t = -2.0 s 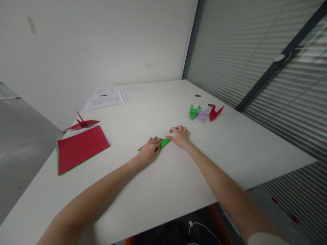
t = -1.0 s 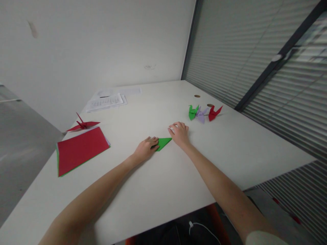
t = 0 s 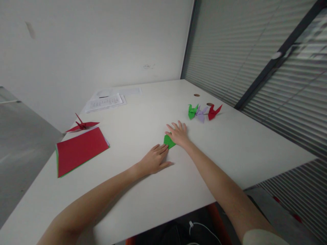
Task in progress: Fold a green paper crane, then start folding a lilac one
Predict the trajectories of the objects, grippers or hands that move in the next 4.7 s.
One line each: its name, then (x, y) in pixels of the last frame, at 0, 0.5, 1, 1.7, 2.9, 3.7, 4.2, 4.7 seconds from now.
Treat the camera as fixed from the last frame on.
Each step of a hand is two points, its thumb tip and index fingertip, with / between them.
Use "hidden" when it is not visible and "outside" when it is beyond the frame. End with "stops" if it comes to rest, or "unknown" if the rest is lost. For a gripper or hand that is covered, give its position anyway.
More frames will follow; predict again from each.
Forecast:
folded green origami paper: (169, 142) (171, 140) (168, 144) (162, 139) (160, 144) (161, 142) (161, 142) (160, 134)
left hand: (173, 164)/(172, 151) (171, 165)/(171, 149) (165, 155)/(169, 151) (169, 157)/(165, 153) (157, 145)/(160, 140) (158, 146)/(160, 138) (158, 147)/(161, 140) (162, 150)/(162, 149)
right hand: (166, 133)/(167, 125) (170, 130)/(173, 124) (164, 133)/(166, 127) (163, 139)/(161, 132) (161, 143)/(157, 143) (163, 142)/(160, 137) (164, 142)/(161, 140) (164, 141)/(162, 141)

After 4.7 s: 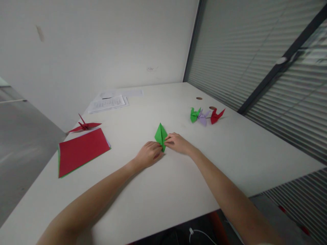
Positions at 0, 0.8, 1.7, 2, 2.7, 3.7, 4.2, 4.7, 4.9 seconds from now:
folded green origami paper: (161, 137) (162, 140) (158, 142) (158, 143) (158, 143) (162, 143) (164, 145) stops
left hand: (163, 153)/(163, 152) (162, 152)/(157, 153) (159, 151)/(158, 147) (158, 149)/(157, 148) (159, 149)/(156, 148) (161, 155)/(161, 155) (164, 161)/(165, 159) (165, 159)/(164, 161) (165, 158)/(163, 161)

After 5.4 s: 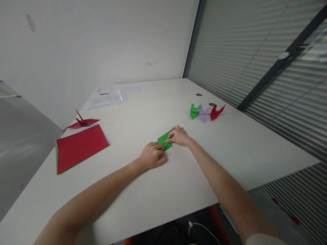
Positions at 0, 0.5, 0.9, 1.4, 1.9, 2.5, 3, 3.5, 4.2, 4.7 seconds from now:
left hand: (165, 155)/(162, 158) (165, 155)/(163, 157) (165, 156)/(163, 157) (164, 154)/(168, 148) (166, 155)/(168, 151) (166, 155)/(169, 149) (166, 154)/(168, 150) (166, 154)/(168, 150) (167, 156)/(166, 152) (159, 145)/(157, 140)
right hand: (164, 141)/(167, 139) (164, 141)/(167, 139) (164, 141)/(168, 139) (165, 142)/(168, 139) (164, 142)/(168, 140) (164, 142)/(168, 139) (166, 141)/(171, 132) (168, 139)/(172, 130) (172, 138)/(164, 140) (170, 141)/(166, 144)

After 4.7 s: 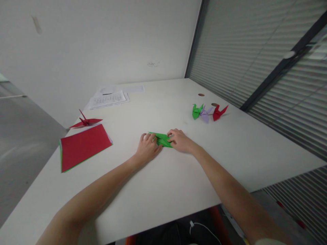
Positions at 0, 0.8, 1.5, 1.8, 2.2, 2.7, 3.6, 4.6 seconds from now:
left hand: (161, 145)/(159, 140) (156, 142)/(160, 141) (160, 145)/(160, 145) (162, 147)/(163, 143) (165, 154)/(166, 145) (166, 156)/(167, 145) (164, 150)/(166, 147) (163, 149)/(164, 149)
right hand: (172, 141)/(168, 145) (168, 144)/(161, 144) (164, 144)/(163, 144) (164, 145)/(163, 145) (165, 141)/(165, 143) (168, 148)/(167, 147) (165, 142)/(166, 143) (165, 141)/(168, 141)

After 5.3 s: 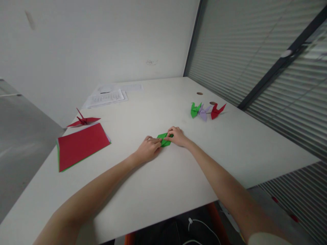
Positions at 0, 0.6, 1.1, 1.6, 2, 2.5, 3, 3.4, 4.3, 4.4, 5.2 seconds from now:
left hand: (162, 148)/(160, 149) (163, 150)/(161, 148) (165, 150)/(167, 144) (164, 151)/(165, 146) stops
right hand: (164, 138)/(167, 138) (163, 138)/(167, 139) (163, 139)/(167, 139) (162, 139)/(167, 139) (162, 139)/(167, 139) (164, 137)/(170, 135) (166, 136)/(173, 133) (167, 136)/(173, 133) (171, 130)/(170, 131) (170, 132)/(168, 131) (166, 146)/(164, 139)

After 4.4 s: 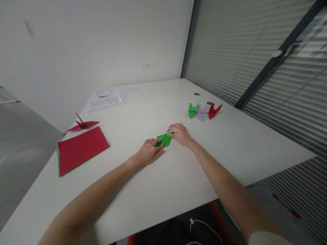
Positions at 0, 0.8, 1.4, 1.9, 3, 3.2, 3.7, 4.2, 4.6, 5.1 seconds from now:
left hand: (163, 151)/(165, 147) (161, 149)/(163, 147) (161, 149)/(162, 146) (158, 149)/(159, 148) (160, 149)/(161, 142) (158, 146)/(158, 144) (158, 147)/(161, 145) (158, 147)/(158, 150) (157, 147)/(157, 151) (157, 146)/(158, 148)
right hand: (168, 133)/(167, 132) (165, 147)/(163, 140) (163, 148)/(163, 146) (163, 149)/(159, 145) (163, 143)/(160, 140) (162, 146)/(158, 142) (163, 138)/(163, 140) (162, 137)/(165, 137) stops

